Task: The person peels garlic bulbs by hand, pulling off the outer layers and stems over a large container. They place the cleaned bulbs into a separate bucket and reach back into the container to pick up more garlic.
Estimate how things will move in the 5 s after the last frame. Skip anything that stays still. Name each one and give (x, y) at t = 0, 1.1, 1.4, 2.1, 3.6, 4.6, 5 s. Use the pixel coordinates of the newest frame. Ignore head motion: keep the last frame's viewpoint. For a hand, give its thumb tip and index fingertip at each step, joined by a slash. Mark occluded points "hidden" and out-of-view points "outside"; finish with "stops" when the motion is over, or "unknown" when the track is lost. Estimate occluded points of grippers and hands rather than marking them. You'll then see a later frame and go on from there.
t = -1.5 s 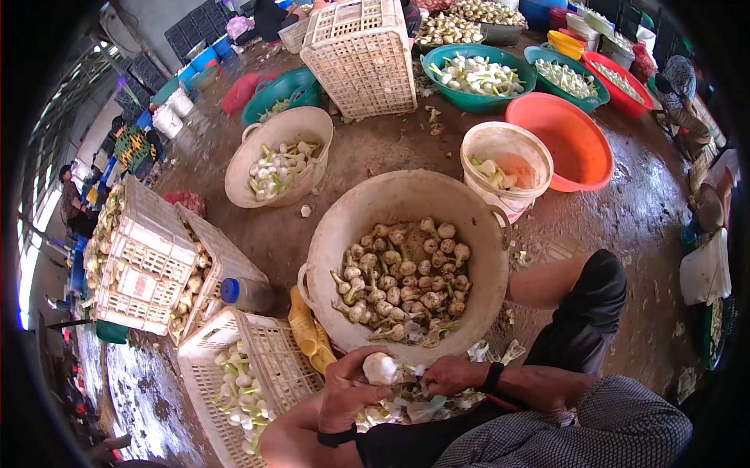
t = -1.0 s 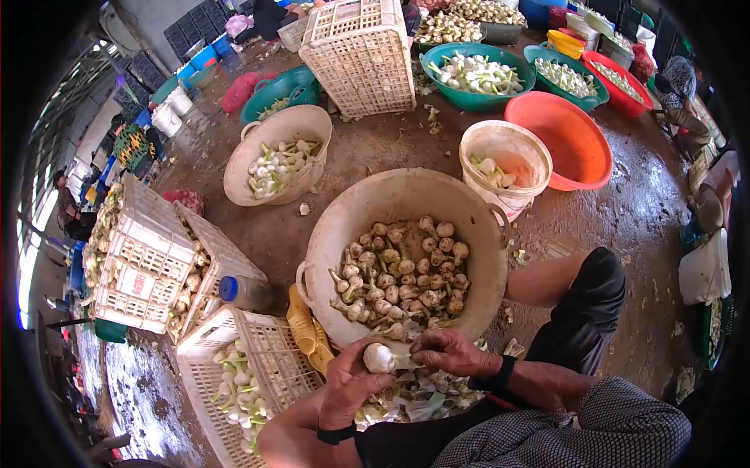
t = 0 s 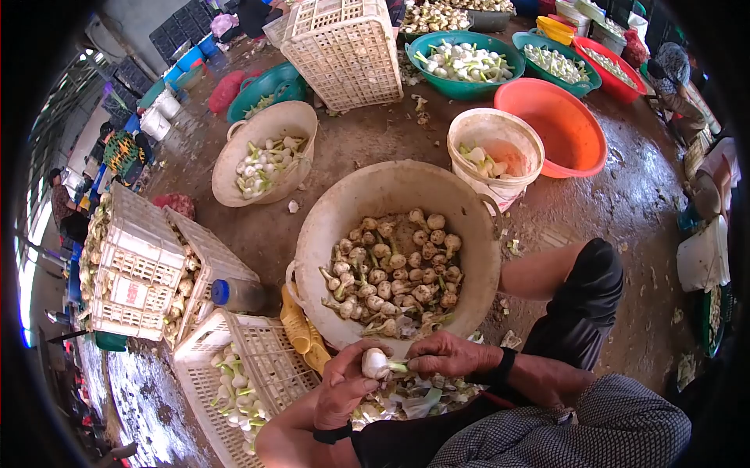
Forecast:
garlic bulb with long green stem: (375, 363) (387, 356) (390, 359) (369, 357) (359, 347) (398, 350) (400, 354)
left hand: (374, 383)/(378, 343) (387, 362)/(388, 341) (388, 366)/(392, 344) (373, 371)/(368, 337) (352, 357)/(348, 336) (392, 356)/(395, 340) (386, 359)/(397, 348)
right hand: (411, 366)/(415, 373) (407, 362)/(418, 363) (408, 355)/(416, 368) (406, 377)/(415, 380) (409, 373)/(417, 370) (418, 324)/(416, 342) (416, 322)/(414, 334)

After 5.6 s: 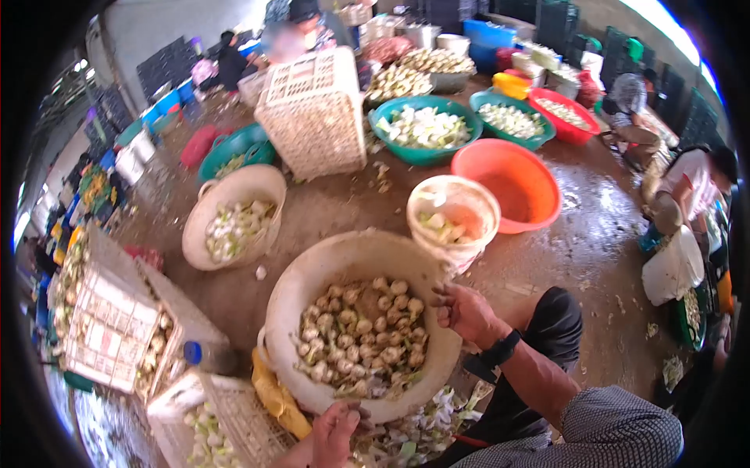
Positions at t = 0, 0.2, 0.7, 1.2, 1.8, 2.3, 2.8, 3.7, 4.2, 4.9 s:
large round garlic bulb: hidden hidden hidden hidden hidden hidden hidden hidden (368, 403) (346, 403)
unpeeled garlic bulb with stem: (415, 307) (415, 307) (415, 307) (407, 305) (398, 303) hidden hidden hidden (421, 348) (421, 348)
left hand: (352, 411)/(359, 402) (325, 410)/(333, 400) (311, 416)/(318, 416) (307, 403)/(317, 391) (337, 410)/(341, 402) (344, 408)/(347, 399) (344, 408)/(349, 400) (375, 417)/(361, 395) (378, 418)/(350, 389) (350, 407)/(335, 397)
right hand: (446, 283)/(437, 291) (403, 351)/(403, 362) (388, 333)/(392, 330) (393, 292)/(390, 285) (405, 304)/(411, 301) (387, 291)/(388, 286) (411, 309)/(417, 306) (379, 371)/(373, 365) (363, 395)/(357, 397) (364, 398)/(365, 401)

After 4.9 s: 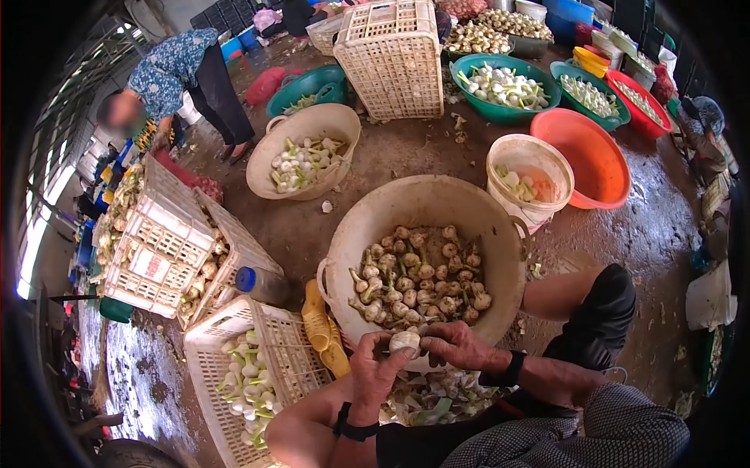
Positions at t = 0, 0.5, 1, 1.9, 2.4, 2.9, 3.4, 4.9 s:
large round garlic bulb: (404, 344) (413, 347) (396, 346) (419, 359) (417, 358) (418, 362) (414, 353) (416, 343)
left hand: (409, 349)/(394, 337) (421, 353)/(399, 342) (389, 351)/(387, 332) (422, 365)/(413, 347) (421, 364)/(413, 349) (425, 369)/(416, 354) (408, 356)/(406, 339) (412, 354)/(403, 333)
right hand: (425, 341)/(423, 346) (429, 346)/(429, 343) (431, 371)/(431, 365) (436, 360)/(438, 356) (437, 356)/(436, 354) (437, 367)/(444, 365) (440, 342)/(438, 348) (441, 345)/(438, 350)

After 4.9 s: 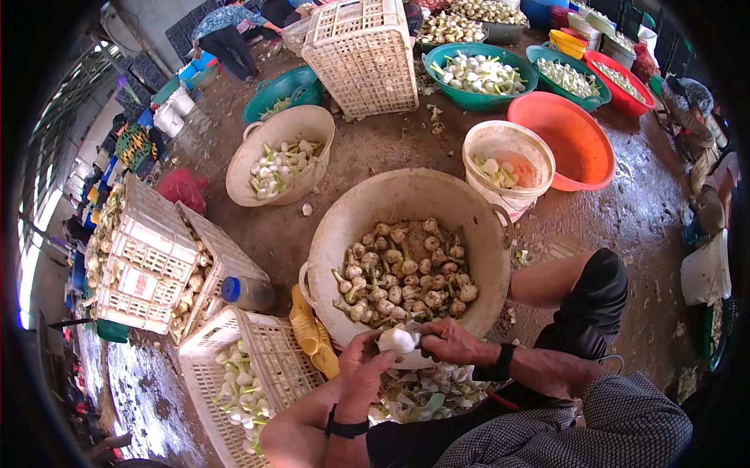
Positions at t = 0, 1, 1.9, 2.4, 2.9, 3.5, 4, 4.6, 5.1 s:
left hand: (393, 354)/(383, 332) (375, 348)/(403, 339) (388, 349)/(380, 332) (405, 356)/(388, 336) (396, 352)/(381, 335) (409, 354)/(391, 339) (400, 351)/(388, 335) (384, 352)/(374, 329) (392, 356)/(391, 328)
right hand: (423, 343)/(422, 347) (415, 351)/(411, 343) (414, 350)/(408, 337) (419, 348)/(417, 339) (420, 344)/(415, 338) (422, 351)/(420, 349) (426, 338)/(420, 335) (413, 354)/(414, 341) (431, 314)/(428, 316)

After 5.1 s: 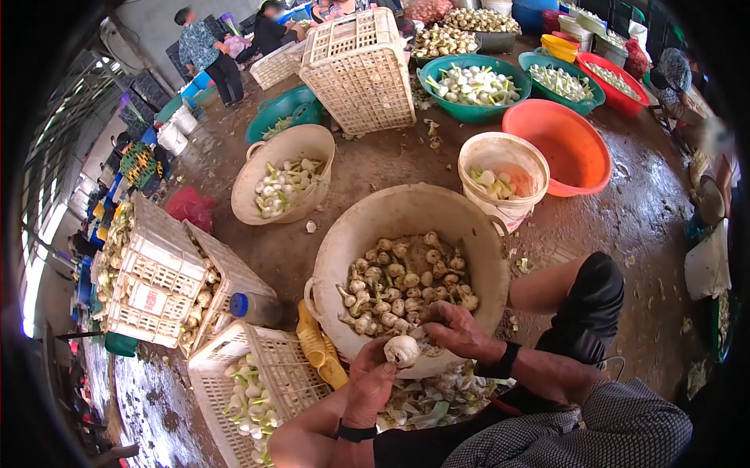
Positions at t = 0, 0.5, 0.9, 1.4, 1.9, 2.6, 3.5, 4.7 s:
large round garlic bulb: (401, 351) (400, 351) (409, 354) (420, 368) (402, 356) (413, 360) (406, 355) (432, 379)
left hand: (392, 364)/(390, 338) (393, 357)/(392, 337) (404, 362)/(401, 345) (403, 372)/(408, 351) (388, 359)/(392, 342) (405, 364)/(407, 349) (395, 371)/(392, 350) (420, 373)/(421, 363)
right hand: (428, 324)/(425, 326) (422, 352)/(415, 345) (425, 355)/(426, 354) (431, 337)/(426, 327) (425, 344)/(424, 351) (430, 360)/(431, 356) (426, 347)/(424, 362) (423, 365)/(421, 376)

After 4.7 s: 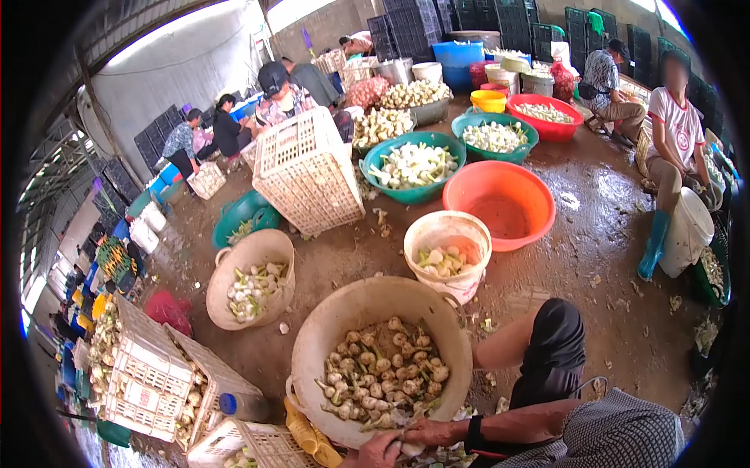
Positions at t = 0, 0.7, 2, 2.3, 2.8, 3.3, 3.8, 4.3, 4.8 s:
large round garlic bulb: (411, 446) (417, 454) (454, 253) hidden hidden hidden hidden hidden hidden
small garlic bulb: hidden hidden hidden hidden hidden (379, 378) (373, 429) (377, 428) (386, 430)
left hand: (399, 443)/(399, 434) (404, 448)/(403, 446) (416, 455)/(413, 452) (416, 461)/(417, 454) (399, 455)/(397, 451) (380, 444)/(371, 431) (383, 441)/(362, 422) (387, 441)/(368, 421) (390, 438)/(379, 421)
right hand: (402, 436)/(405, 445) (421, 455)/(400, 451) (437, 305)/(427, 322) (404, 385)/(407, 392) (380, 367)/(382, 362) (376, 380)/(383, 375) (379, 415)/(383, 426) (390, 426)/(395, 430) (401, 429)/(401, 430)

